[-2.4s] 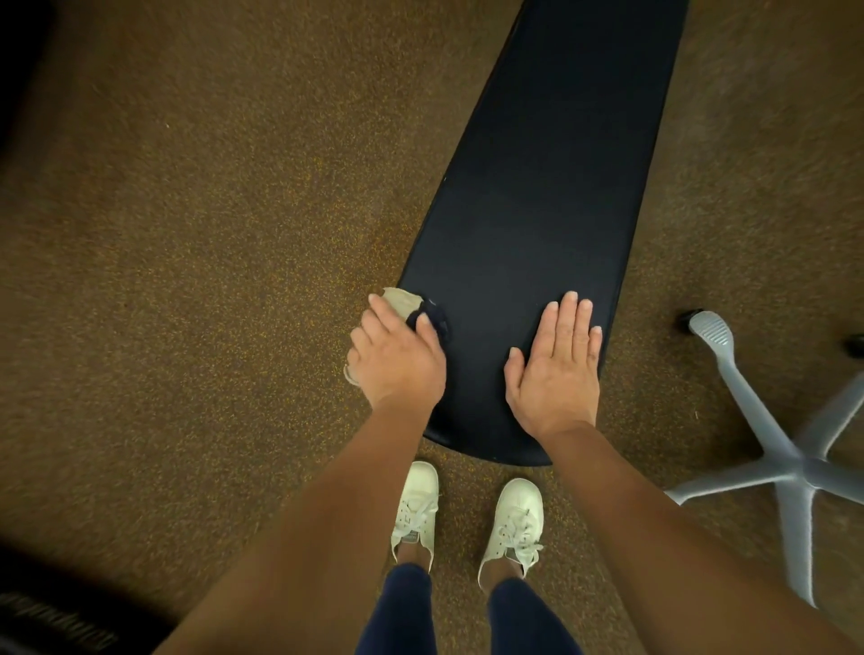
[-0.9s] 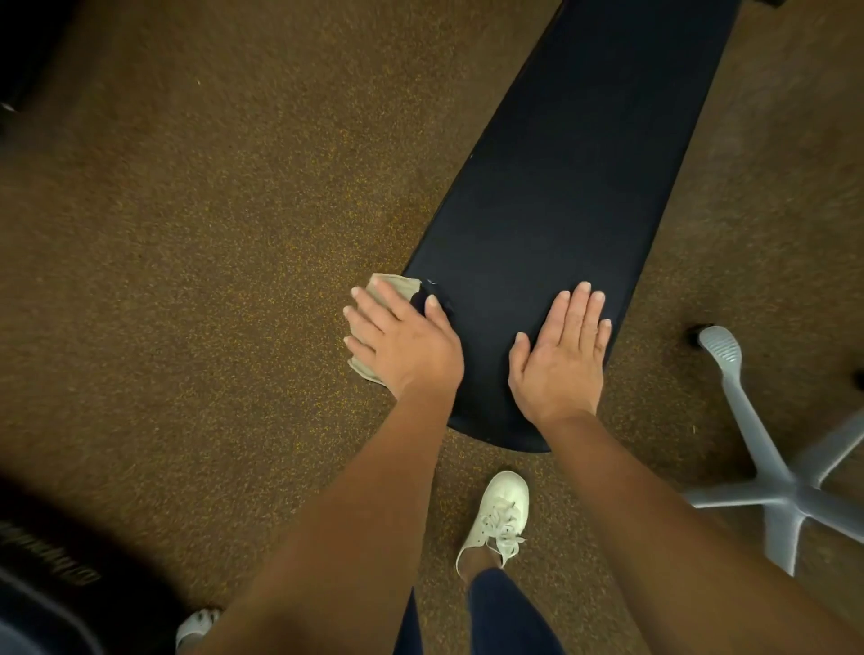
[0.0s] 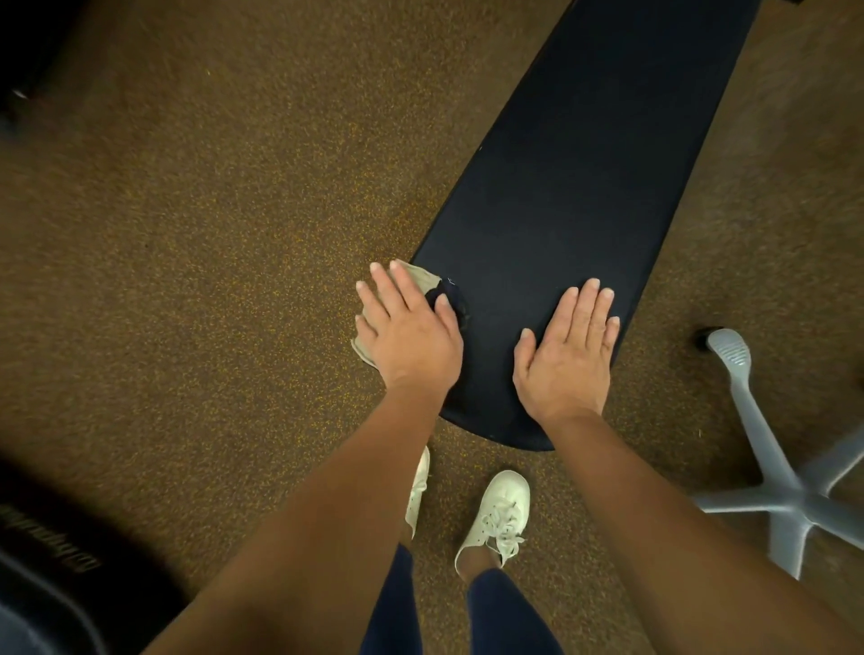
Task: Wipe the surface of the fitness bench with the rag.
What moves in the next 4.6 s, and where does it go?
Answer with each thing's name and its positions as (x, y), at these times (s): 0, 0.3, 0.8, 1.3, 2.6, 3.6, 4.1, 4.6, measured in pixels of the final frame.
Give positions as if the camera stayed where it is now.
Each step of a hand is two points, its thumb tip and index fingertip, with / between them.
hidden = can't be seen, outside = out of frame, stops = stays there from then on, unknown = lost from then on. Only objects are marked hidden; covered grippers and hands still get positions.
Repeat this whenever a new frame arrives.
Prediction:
beige and navy rag: (406, 316) (420, 340) (412, 332) (431, 333) (462, 363) (476, 372) (467, 373) (510, 366)
left hand: (436, 302)/(388, 272) (451, 346)/(412, 308) (440, 333)/(409, 296) (459, 354)/(456, 302) (493, 390)/(485, 330) (499, 397)/(506, 340) (423, 309)/(413, 268) (425, 311)/(417, 270)
right hand: (531, 330)/(582, 292) (532, 330)/(582, 293) (531, 330)/(581, 292) (532, 331)/(581, 292) (532, 329)/(581, 291) (541, 332)/(582, 292) (437, 368)/(455, 323) (471, 379)/(498, 331)

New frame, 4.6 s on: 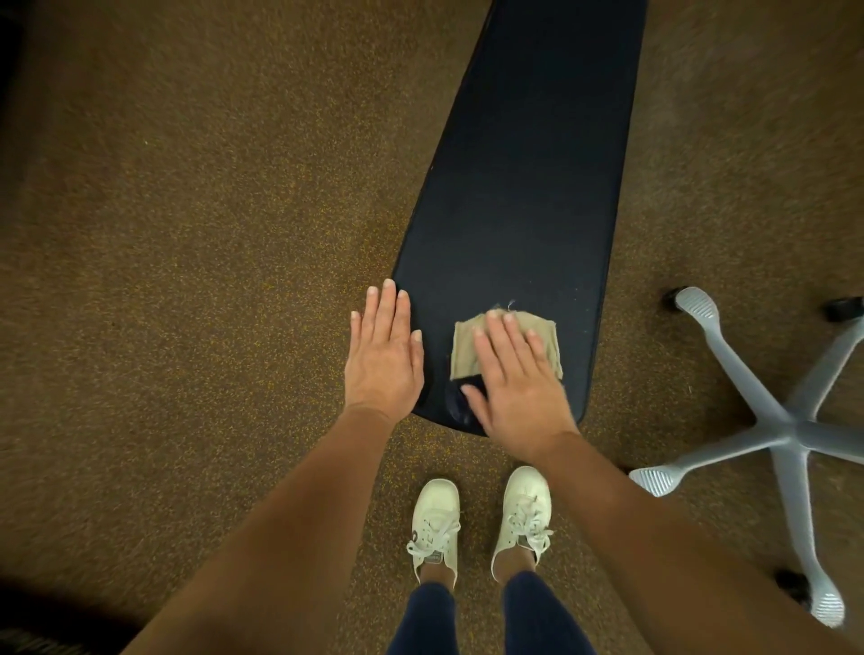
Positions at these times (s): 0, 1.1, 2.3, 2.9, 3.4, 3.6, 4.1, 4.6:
beige and navy rag: (504, 365) (555, 344) (547, 345) (536, 405) (542, 407) (489, 400) (555, 406) (564, 367)
right hand: (470, 384)/(485, 333) (511, 338)/(561, 307) (509, 338)/(555, 306) (493, 420)/(526, 369) (507, 434)/(527, 377) (441, 418)/(468, 363) (516, 427)/(545, 372) (550, 367)/(586, 331)

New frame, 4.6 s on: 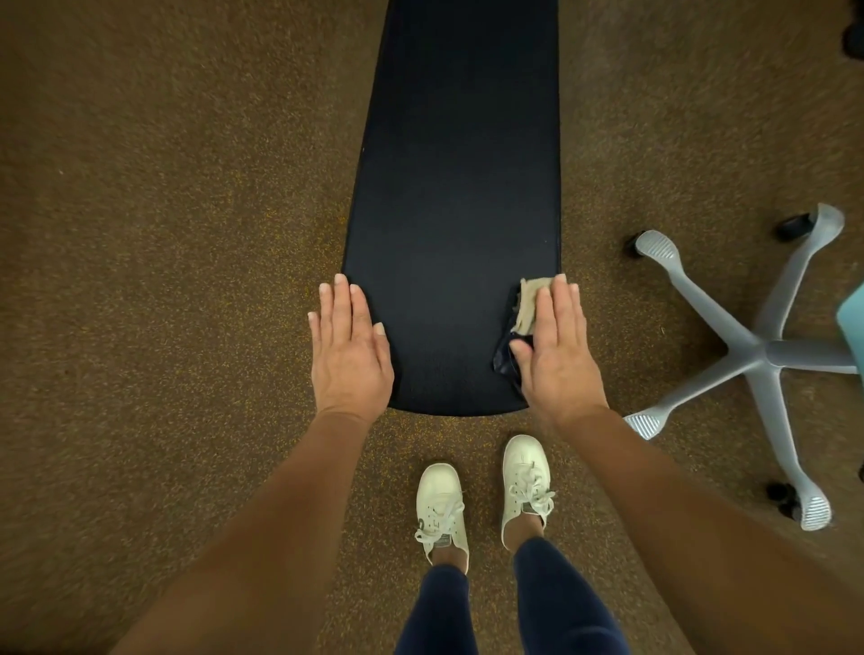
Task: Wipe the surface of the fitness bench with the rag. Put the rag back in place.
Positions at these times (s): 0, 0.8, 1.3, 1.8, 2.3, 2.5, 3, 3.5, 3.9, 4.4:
beige and navy rag: (532, 332) (531, 278) (509, 336) (507, 290) (567, 44) outside outside outside outside outside
left hand: (371, 323)/(347, 285) (372, 323)/(347, 286) (373, 326)/(348, 289) (412, 304)/(396, 271) (538, 20)/(585, 45) outside outside outside outside outside
right hand: (518, 335)/(548, 292) (514, 280)/(558, 247) (485, 369)/(470, 328) (512, 297)/(516, 255) (591, 39)/(568, 32) outside outside outside outside outside

